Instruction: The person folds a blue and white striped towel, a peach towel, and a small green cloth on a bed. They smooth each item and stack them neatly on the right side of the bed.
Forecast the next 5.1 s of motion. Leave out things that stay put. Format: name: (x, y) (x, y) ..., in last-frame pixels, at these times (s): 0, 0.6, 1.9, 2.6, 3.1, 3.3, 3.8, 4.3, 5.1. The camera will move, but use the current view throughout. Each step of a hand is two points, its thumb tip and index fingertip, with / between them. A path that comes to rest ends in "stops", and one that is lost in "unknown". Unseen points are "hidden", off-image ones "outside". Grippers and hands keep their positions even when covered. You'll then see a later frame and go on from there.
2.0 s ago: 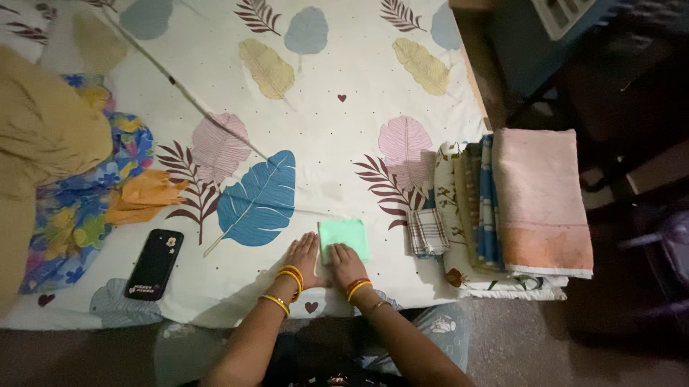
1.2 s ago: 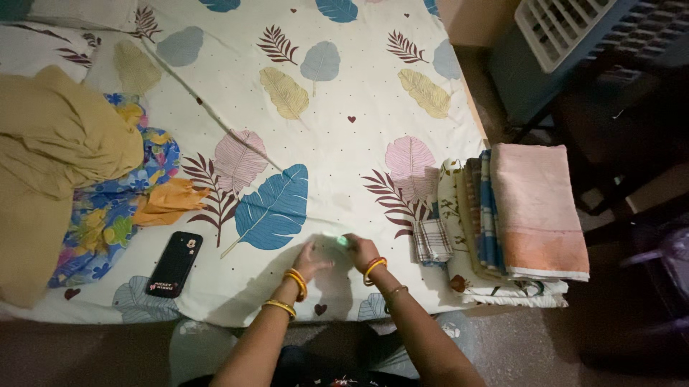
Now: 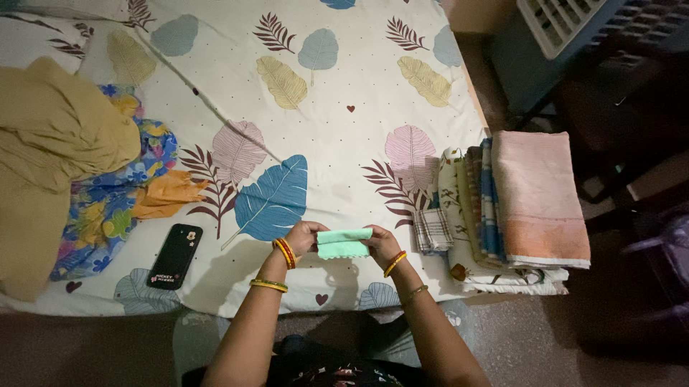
small green cloth: (344, 243) (347, 241) (440, 210) (442, 223) (439, 223) (441, 223) (437, 229) stops
left hand: (323, 237)/(332, 234) (317, 238)/(327, 241) (360, 249)/(357, 222) (360, 249)/(355, 226) (368, 249)/(362, 229) (368, 249)/(363, 228) (362, 247)/(356, 224) (297, 229)/(279, 213) (100, 244)/(55, 255)
right hand: (362, 239)/(359, 232) (364, 237)/(366, 236) (437, 232)/(439, 221) (424, 229)/(424, 211) (409, 239)/(420, 215) (408, 240)/(420, 216) (399, 243)/(417, 223) (306, 241)/(313, 214) (256, 244)/(251, 220)

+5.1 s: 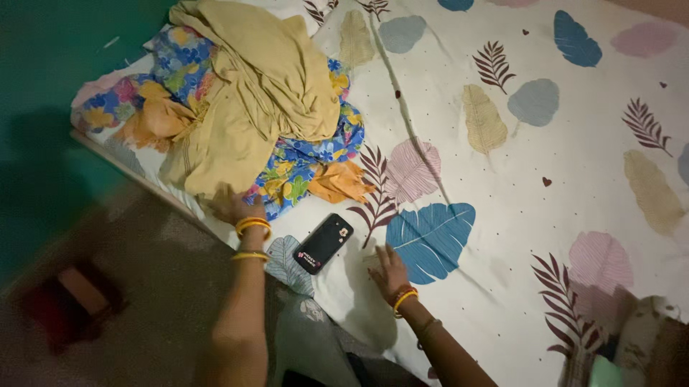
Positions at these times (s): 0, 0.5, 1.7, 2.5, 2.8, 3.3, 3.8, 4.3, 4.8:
large yellow cloth: (256, 97) (254, 88) (480, 284) (485, 302) (492, 314) (474, 314) (562, 185) (458, 223) (456, 238)
left hand: (258, 195)/(227, 186) (266, 182)/(258, 179) (475, 295)/(470, 272) (468, 269)/(469, 268) (465, 256)/(459, 247) (409, 227)/(408, 223) (338, 69)/(348, 72) (401, 257)/(403, 233) (490, 278)/(481, 268)
right hand: (371, 272)/(379, 247) (382, 269)/(391, 247) (522, 298)/(525, 265) outside outside outside outside (531, 320)/(529, 320) (511, 374)/(518, 369)

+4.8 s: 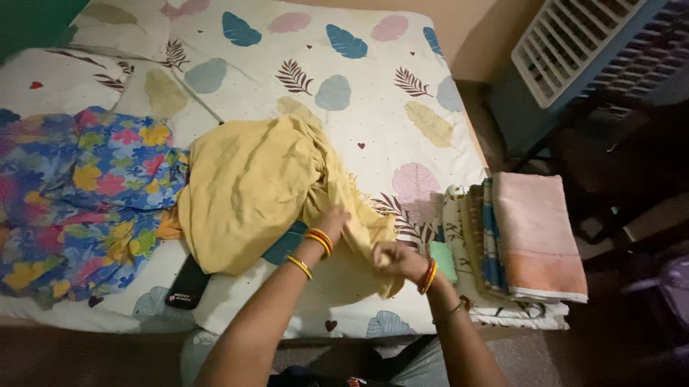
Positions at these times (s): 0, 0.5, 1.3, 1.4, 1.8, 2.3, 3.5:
large yellow cloth: (282, 193) (289, 199) (296, 196) (293, 195) (276, 200) stops
left hand: (347, 214)/(343, 212) (368, 208)/(369, 202) (254, 151)/(249, 149) (297, 171)/(285, 161) (349, 202)/(354, 196) (296, 177)/(298, 182) (364, 195)/(356, 197)
right hand: (383, 268)/(384, 261) (372, 230)/(382, 205) (404, 203)/(403, 199) (393, 200)/(393, 196) (373, 216)/(375, 208) (399, 222)/(396, 220) (344, 228)/(350, 211)

